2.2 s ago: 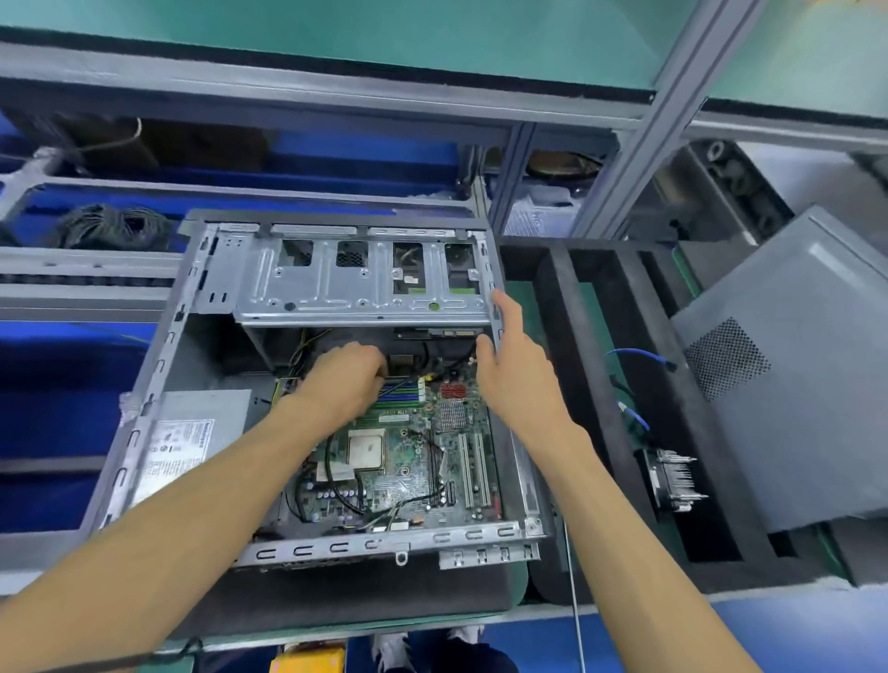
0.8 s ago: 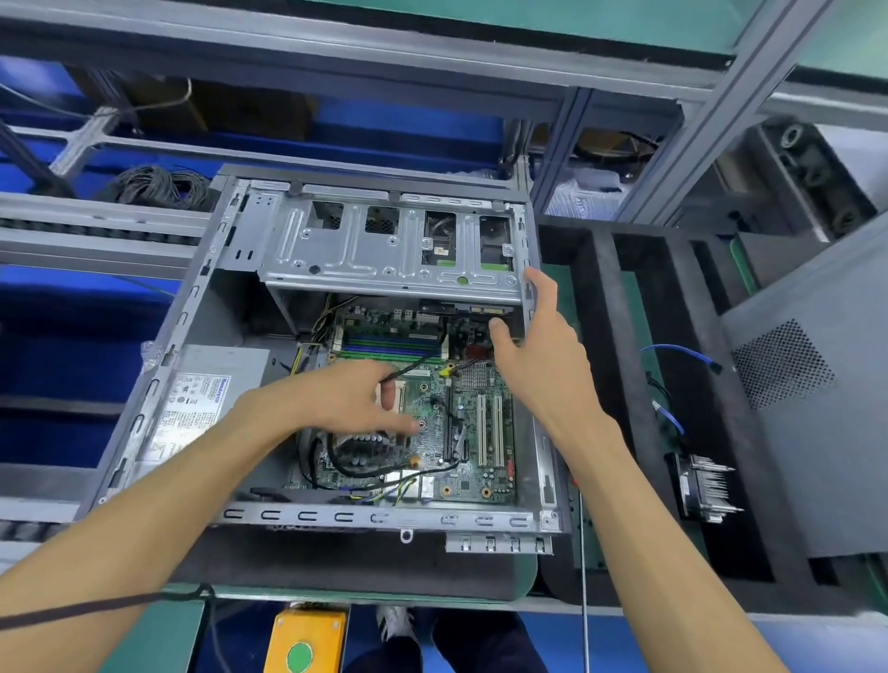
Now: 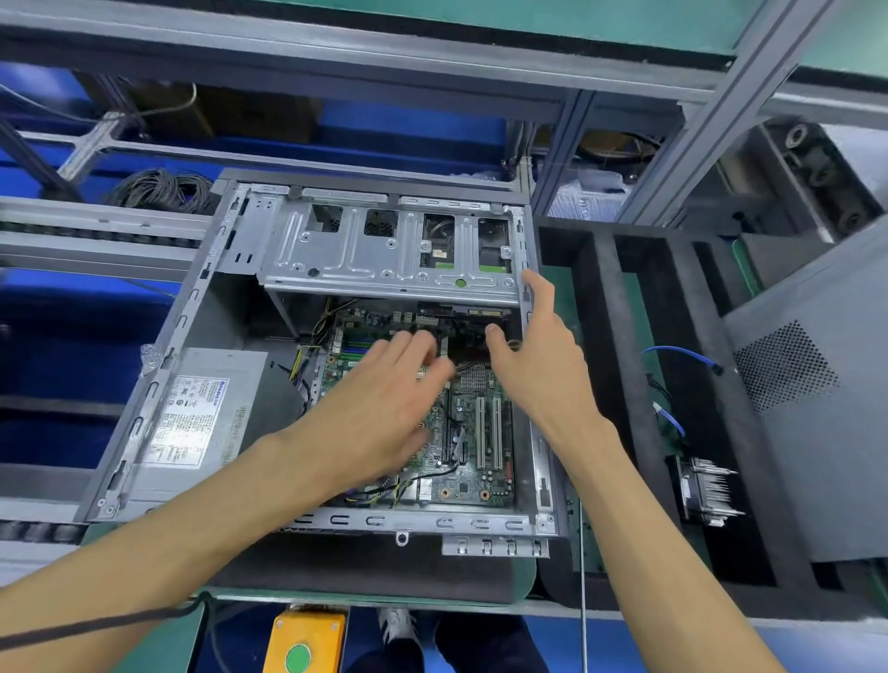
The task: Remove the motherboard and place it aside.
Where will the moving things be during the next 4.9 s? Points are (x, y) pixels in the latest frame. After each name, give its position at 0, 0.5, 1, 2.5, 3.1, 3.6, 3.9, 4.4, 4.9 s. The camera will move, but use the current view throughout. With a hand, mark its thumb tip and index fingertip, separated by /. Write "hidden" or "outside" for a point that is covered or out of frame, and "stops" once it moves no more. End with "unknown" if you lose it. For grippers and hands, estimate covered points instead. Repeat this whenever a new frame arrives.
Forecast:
green motherboard: (423, 423) (419, 414) (417, 379) (413, 364) (411, 365) (408, 367) (394, 380) (399, 397) (406, 398)
long black cable: (418, 390) (426, 400) (426, 400) (415, 476) hidden hidden hidden (454, 423) (498, 438)
left hand: (429, 429)/(443, 381) (397, 503)/(388, 460) (400, 430)/(381, 408) (401, 427)/(406, 400) (405, 387)/(426, 363) (396, 406)/(407, 353) (345, 413)/(375, 367) (295, 416)/(355, 377) (315, 429)/(383, 379)
right hand: (492, 322)/(527, 271) (493, 323)/(528, 270) (492, 323)/(527, 270) (437, 445)/(469, 464) (411, 399)/(427, 344) (405, 391)/(410, 328) (406, 428)/(404, 326) (446, 360)/(455, 410) (468, 372)/(482, 374)

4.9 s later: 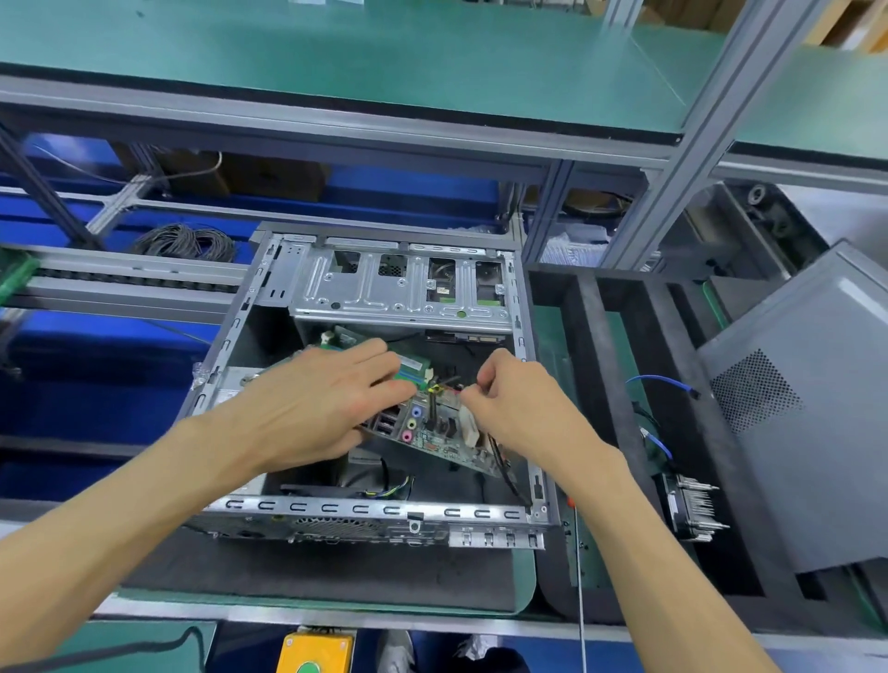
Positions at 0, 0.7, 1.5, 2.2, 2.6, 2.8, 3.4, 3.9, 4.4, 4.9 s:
green motherboard: (416, 409) (400, 410) (327, 398) (508, 317) (765, 331) (757, 341) (666, 376) (660, 389) (707, 371) (630, 393)
long black cable: (497, 451) (465, 437) (430, 421) stops
left hand: (339, 433)/(398, 390) (319, 437)/(371, 377) (256, 421)/(304, 340) (467, 402)/(511, 357) (638, 265)/(577, 199) (647, 300)/(595, 285) (590, 355)/(560, 357) (592, 371)/(557, 374) (623, 309)/(590, 295) (250, 281)/(207, 266)
right hand: (470, 386)/(482, 389) (488, 373)/(486, 363) (458, 319)/(479, 386) (614, 282)/(590, 294) (828, 312)/(766, 327) (825, 324)/(772, 343) (699, 367)/(715, 383) (691, 379)/(721, 385) (658, 315)/(681, 300) (496, 362)/(529, 324)

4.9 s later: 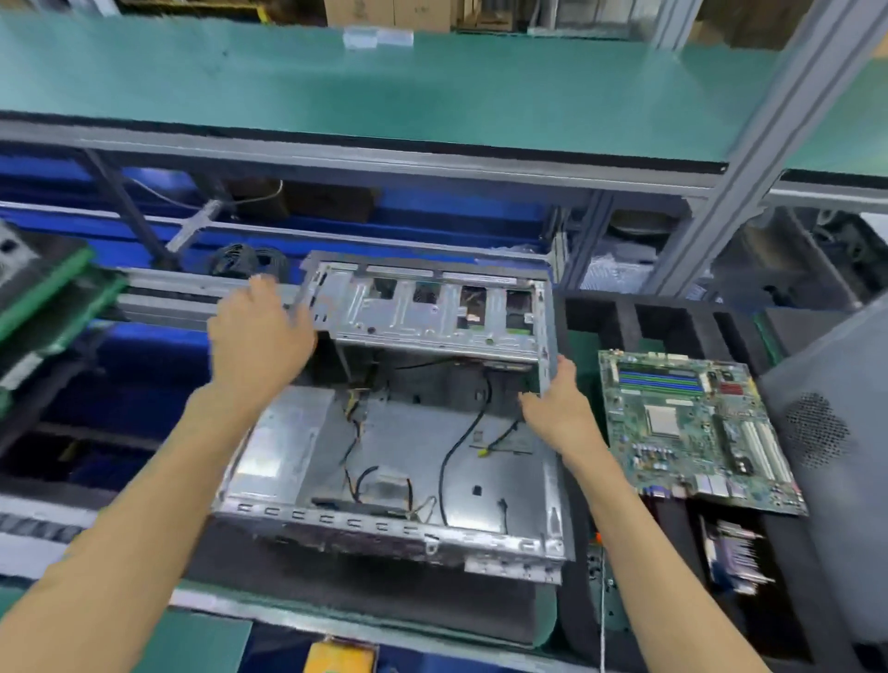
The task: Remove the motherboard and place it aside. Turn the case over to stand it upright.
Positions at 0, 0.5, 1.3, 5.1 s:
open computer case: (409, 416) (423, 413) (469, 343) hidden
left hand: (298, 309)/(262, 295) (279, 348)/(284, 379) (331, 371)/(329, 388) unknown
right hand: (524, 390)/(560, 353) (545, 404)/(562, 382) (561, 244)/(564, 220) unknown

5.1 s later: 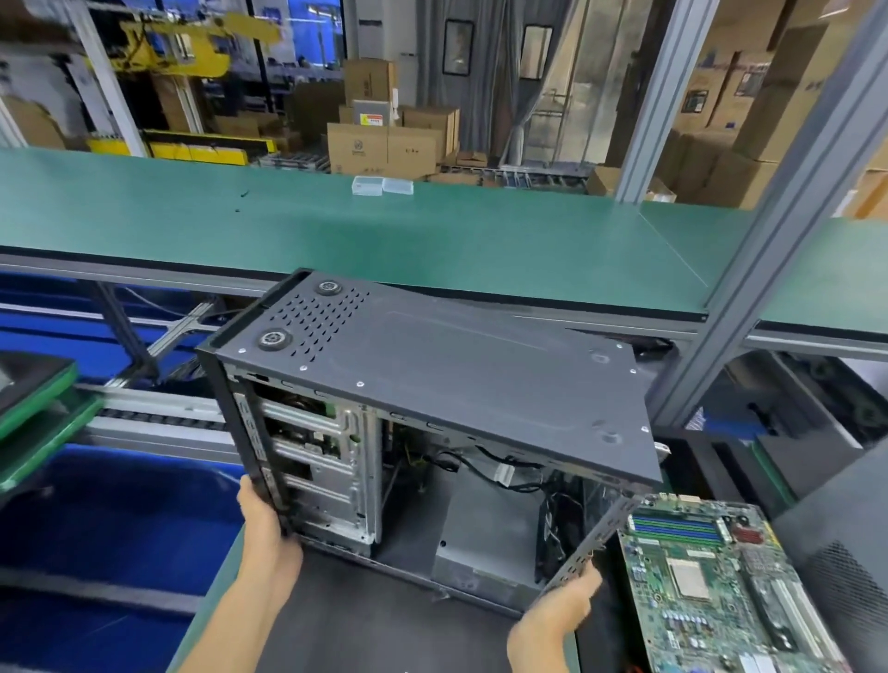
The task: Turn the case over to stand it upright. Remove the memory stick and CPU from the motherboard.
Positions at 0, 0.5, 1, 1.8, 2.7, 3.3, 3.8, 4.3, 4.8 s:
green motherboard: (724, 590) (724, 590) (724, 590) (724, 590) (710, 592) (633, 624) (615, 660) (496, 644) (404, 647)

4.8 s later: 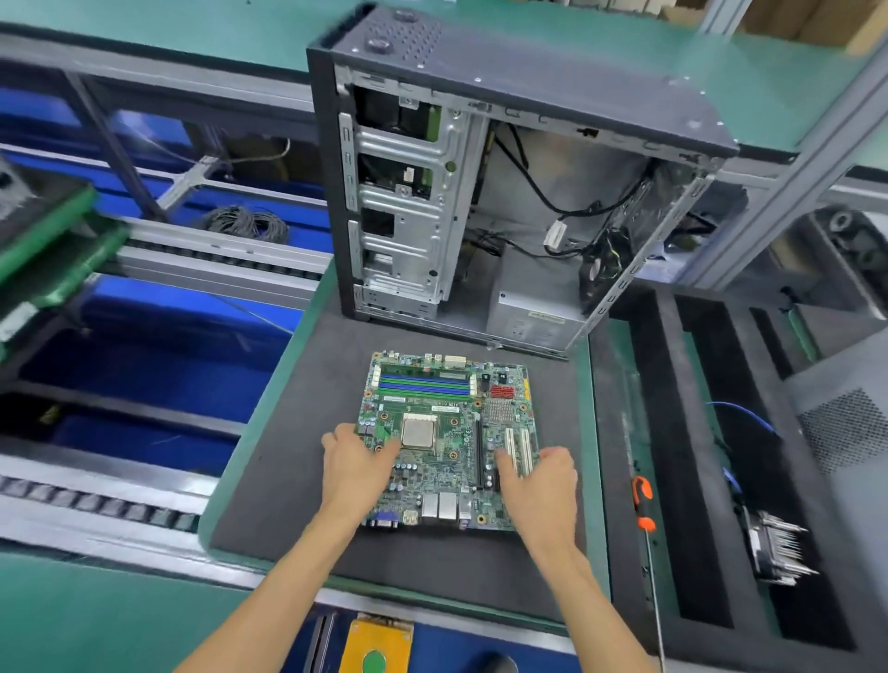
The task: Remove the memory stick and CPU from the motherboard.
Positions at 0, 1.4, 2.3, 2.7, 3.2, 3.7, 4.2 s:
green memory stick: (423, 373) (423, 373) (423, 373) (432, 372) (535, 361) (626, 388) (614, 389)
left hand: (397, 436)/(354, 426) (375, 370)/(379, 375) (374, 366)/(384, 358) (396, 369)/(403, 366) (505, 338)/(523, 334) (579, 400)/(595, 397) (570, 395)/(586, 397)
right hand: (500, 449)/(539, 459) (484, 380)/(523, 366) (489, 379)/(524, 366) (467, 381)/(467, 374) (553, 368)/(538, 377) (620, 394)/(623, 398) (611, 399)/(623, 393)

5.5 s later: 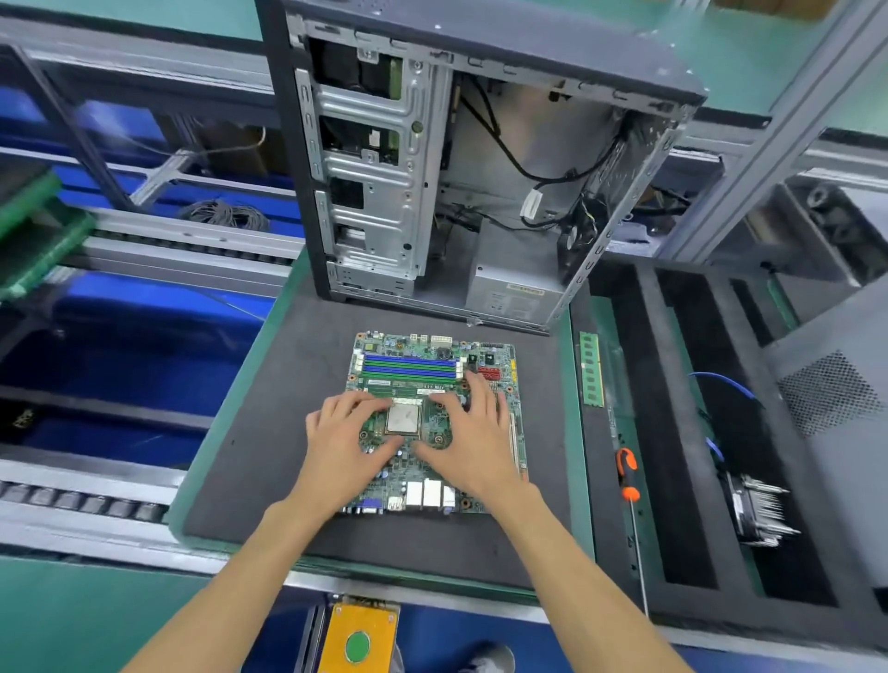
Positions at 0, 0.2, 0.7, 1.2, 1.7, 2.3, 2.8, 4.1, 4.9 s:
square silver CPU: (402, 418) (402, 418) (402, 418) (405, 419) (405, 409) (386, 387) (444, 392) (602, 424) (596, 426)
left hand: (399, 440)/(393, 406) (401, 436)/(397, 406) (402, 434)/(398, 406) (404, 435)/(406, 405) (408, 422)/(408, 394) (387, 394)/(390, 378) (441, 397)/(443, 386) (590, 418)/(587, 386) (382, 436)/(335, 407)
right hand: (414, 440)/(431, 393) (415, 437)/(430, 396) (424, 391)/(433, 363) (428, 382)/(431, 362) (425, 387)/(423, 378) (419, 431)/(426, 428) (461, 401)/(464, 388) (616, 394)/(622, 396) (466, 410)/(515, 404)

